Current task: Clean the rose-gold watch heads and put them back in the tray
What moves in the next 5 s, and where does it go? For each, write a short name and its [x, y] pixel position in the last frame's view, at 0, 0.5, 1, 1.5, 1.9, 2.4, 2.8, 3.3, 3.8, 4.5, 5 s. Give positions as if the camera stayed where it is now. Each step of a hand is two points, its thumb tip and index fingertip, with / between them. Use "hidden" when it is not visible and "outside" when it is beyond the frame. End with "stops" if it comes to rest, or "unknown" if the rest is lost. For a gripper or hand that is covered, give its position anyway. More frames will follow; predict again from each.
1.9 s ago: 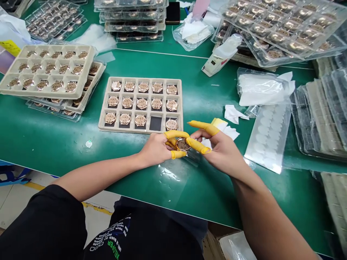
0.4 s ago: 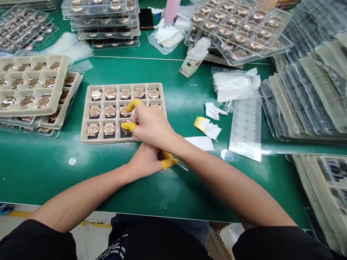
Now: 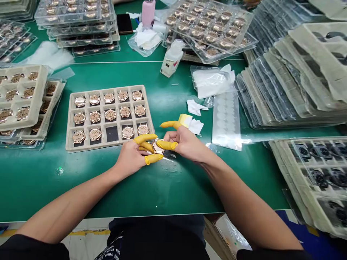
crumpled white wipe: [196, 108] [193, 106] [171, 141] [167, 137] [173, 114] stops
small yellow and white pad: [185, 120] [185, 120] [185, 120] [185, 120] [185, 120] [185, 120] [185, 120] [185, 120] [185, 120] [185, 120] [192, 121]
clear plastic film strip: [169, 158] [168, 149] [167, 153] [167, 156] [167, 159] [166, 155] [166, 152] [166, 158] [166, 159] [166, 153] [166, 153]
right hand: [155, 149]/[159, 130] [194, 108]/[194, 103] [159, 142]/[155, 143] [160, 136]/[159, 135] [167, 143]/[166, 140] [170, 140]/[168, 140] [161, 145]/[164, 141] [153, 144]/[156, 143] [152, 144]/[156, 142] [164, 132]/[167, 127] [181, 128]/[192, 122]

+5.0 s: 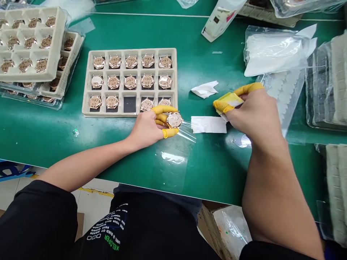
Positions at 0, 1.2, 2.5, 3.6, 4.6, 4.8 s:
rose-gold watch head: [174, 120] [174, 121] [170, 95] [128, 104] stops
rose-gold watch head: [112, 102] [112, 102] [112, 102] [138, 96] [173, 119] [170, 121]
crumpled white wipe: [204, 89] [204, 89] hidden hidden [207, 85] [173, 121]
small yellow and white pad: [229, 101] [186, 117] hidden [209, 97] stops
clear plastic film strip: [187, 132] [183, 142] [184, 134] hidden [189, 126] hidden
left hand: [177, 134]/[177, 113] [177, 135]/[178, 114] [180, 137]/[183, 123] unknown
right hand: [210, 108]/[227, 102] [182, 121]/[185, 120] [168, 92]/[169, 86] [129, 106]/[137, 87] [199, 89]/[199, 88] [175, 119]/[177, 120]

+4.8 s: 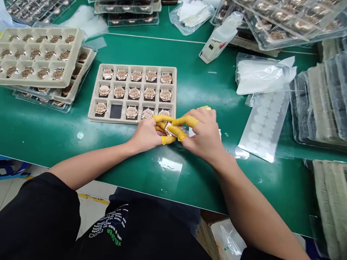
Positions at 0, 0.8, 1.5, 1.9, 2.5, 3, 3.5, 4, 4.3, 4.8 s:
rose-gold watch head: [170, 129] [169, 129] [173, 129] [178, 138] [174, 133] stops
crumpled white wipe: [172, 130] [171, 131] [195, 117] stops
left hand: [175, 142]/[176, 123] [174, 141]/[175, 122] [175, 141]/[176, 121] [177, 146]/[184, 132] [176, 145]/[177, 127] stops
right hand: [174, 128]/[176, 129] [174, 128]/[176, 128] [190, 117]/[193, 114] [189, 132]/[187, 130] [190, 131]/[190, 127] [181, 134]/[180, 132] stops

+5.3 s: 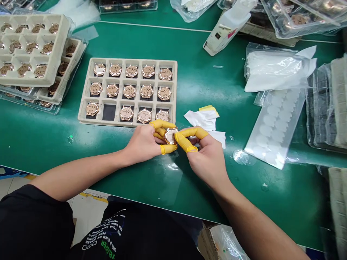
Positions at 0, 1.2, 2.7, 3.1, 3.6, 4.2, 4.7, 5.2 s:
rose-gold watch head: [171, 136] [173, 135] [178, 152] [172, 151] [171, 152] [173, 141] [174, 142] [173, 139]
small yellow and white pad: [209, 112] [217, 117] [224, 120] [224, 120] [224, 120] [224, 120] [221, 124] [217, 129]
clear plastic film strip: hidden [185, 138] [182, 134] [177, 133] [181, 126] hidden hidden hidden
left hand: [175, 150]/[176, 129] [176, 149]/[174, 129] [170, 142]/[174, 128] [171, 141]/[173, 128] [170, 140]/[173, 128] [175, 155]/[177, 131] [176, 154]/[177, 136] [175, 153]/[175, 134]
right hand: [177, 139]/[177, 138] [212, 117]/[213, 115] [182, 158]/[185, 149] [180, 151]/[179, 150] [177, 156]/[178, 151] [173, 145]/[183, 130] [199, 127]/[202, 118] [204, 131]/[209, 131]

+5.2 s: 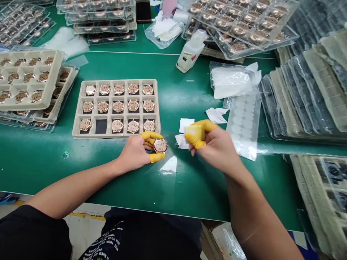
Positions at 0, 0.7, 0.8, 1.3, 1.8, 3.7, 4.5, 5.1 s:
rose-gold watch head: [160, 145] [160, 144] [161, 144] [161, 144] [160, 143] [101, 128] stops
rose-gold watch head: [86, 124] [86, 124] [86, 124] [86, 124] [86, 124] [133, 133] [160, 141] [159, 143]
small yellow and white pad: [194, 133] [167, 147] [168, 147] [169, 151] [167, 151] [199, 101] stops
clear plastic film strip: hidden hidden [169, 137] hidden hidden hidden [172, 141] [171, 146]
right hand: [185, 136]/[189, 135] [177, 151]/[170, 149] [175, 153]/[170, 159] [176, 155]/[164, 154] [173, 151]/[164, 151] [119, 138]/[130, 117] [216, 118]/[221, 112] [185, 123]/[187, 122]

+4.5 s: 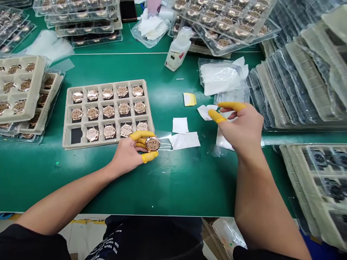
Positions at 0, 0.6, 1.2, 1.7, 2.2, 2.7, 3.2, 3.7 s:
square white wipe: [180, 125] [180, 126] [206, 22] [188, 67] [170, 107] [155, 144] [155, 147] [152, 147]
clear plastic film strip: [165, 143] [164, 148] [163, 148] [163, 149] [164, 150] hidden hidden hidden
right hand: [207, 115]/[211, 109] [177, 123]/[179, 122] [205, 50]/[204, 31] unknown

